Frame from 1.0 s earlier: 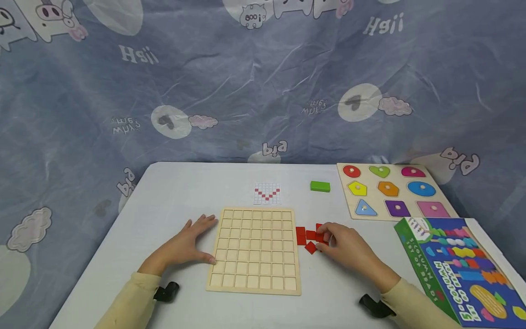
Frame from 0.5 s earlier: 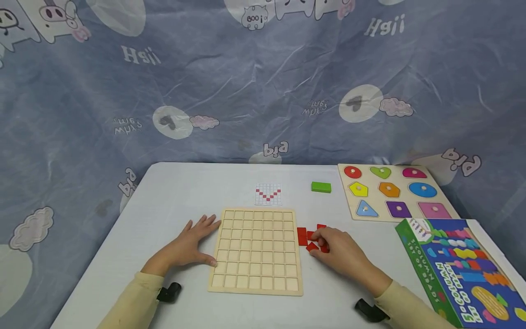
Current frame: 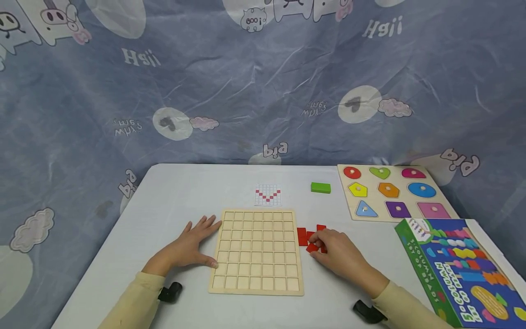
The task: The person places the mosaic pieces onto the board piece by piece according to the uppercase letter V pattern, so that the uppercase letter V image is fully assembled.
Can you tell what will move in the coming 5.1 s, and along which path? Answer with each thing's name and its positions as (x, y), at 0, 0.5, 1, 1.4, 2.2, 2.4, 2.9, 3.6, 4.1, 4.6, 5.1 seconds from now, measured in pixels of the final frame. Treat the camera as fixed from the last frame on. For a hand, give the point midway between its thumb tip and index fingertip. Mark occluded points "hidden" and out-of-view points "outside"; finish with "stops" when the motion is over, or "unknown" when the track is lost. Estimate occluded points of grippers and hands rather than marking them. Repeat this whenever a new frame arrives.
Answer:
red square mosaic tile: (312, 248) (312, 248) (311, 248) (305, 247) (282, 247) (276, 250) (261, 261) (255, 269) stops
right hand: (318, 251) (316, 250) (315, 250) (310, 247) (288, 247) (283, 250) (267, 261) (261, 269) (259, 270) (259, 270) (263, 266)

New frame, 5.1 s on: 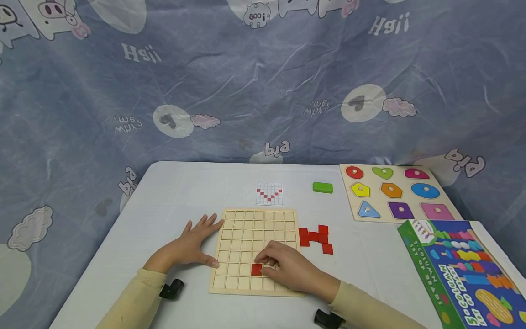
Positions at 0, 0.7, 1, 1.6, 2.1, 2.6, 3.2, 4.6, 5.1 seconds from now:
red square mosaic tile: (313, 236) (313, 236) (313, 236) (313, 236) (313, 236) (314, 236) (314, 236) (300, 239) (286, 243)
right hand: (264, 267) (285, 257) (299, 249) (314, 237) (318, 236) (318, 237) (318, 237) (306, 237) (293, 242)

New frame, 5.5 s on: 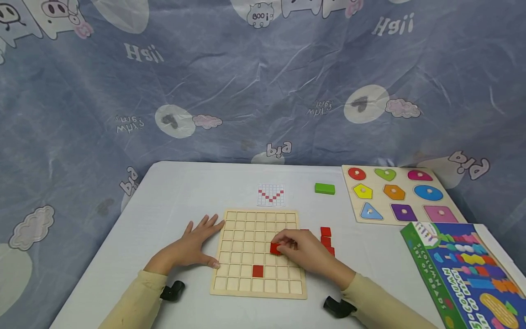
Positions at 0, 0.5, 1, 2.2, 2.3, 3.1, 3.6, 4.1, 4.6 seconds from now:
red square mosaic tile: (275, 249) (260, 253) (253, 257) (247, 258) stops
right hand: (282, 247) (266, 252) (257, 255) (252, 259) (251, 259) (251, 258) (261, 256) (277, 252) (300, 247)

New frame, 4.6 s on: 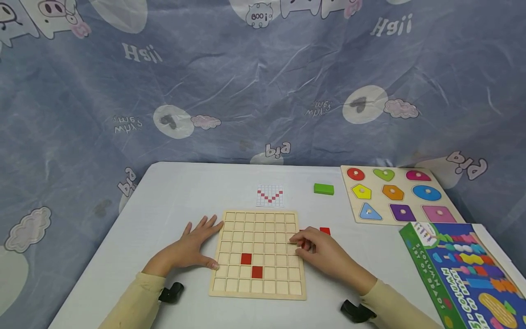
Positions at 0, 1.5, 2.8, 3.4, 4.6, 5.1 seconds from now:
red square mosaic tile: (306, 245) (307, 244) (307, 242) (299, 240) (267, 242) (253, 244)
right hand: (300, 247) (312, 244) (310, 243) (305, 239) (272, 241) (258, 243)

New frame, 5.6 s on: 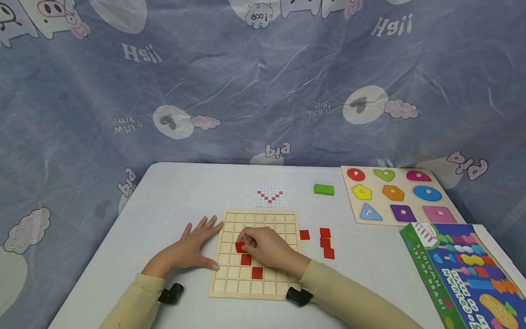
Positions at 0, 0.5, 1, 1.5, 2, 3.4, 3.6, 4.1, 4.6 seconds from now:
right hand: (246, 246) (242, 246) (242, 247) (242, 247) (242, 246) (279, 244) (286, 243) (302, 237) (308, 234)

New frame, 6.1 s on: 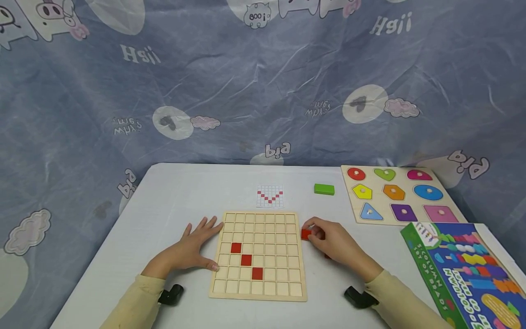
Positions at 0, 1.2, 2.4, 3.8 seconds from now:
red square mosaic tile: (306, 234) (274, 234) (236, 236) (226, 236)
right hand: (312, 234) (280, 233) (241, 233) (233, 236)

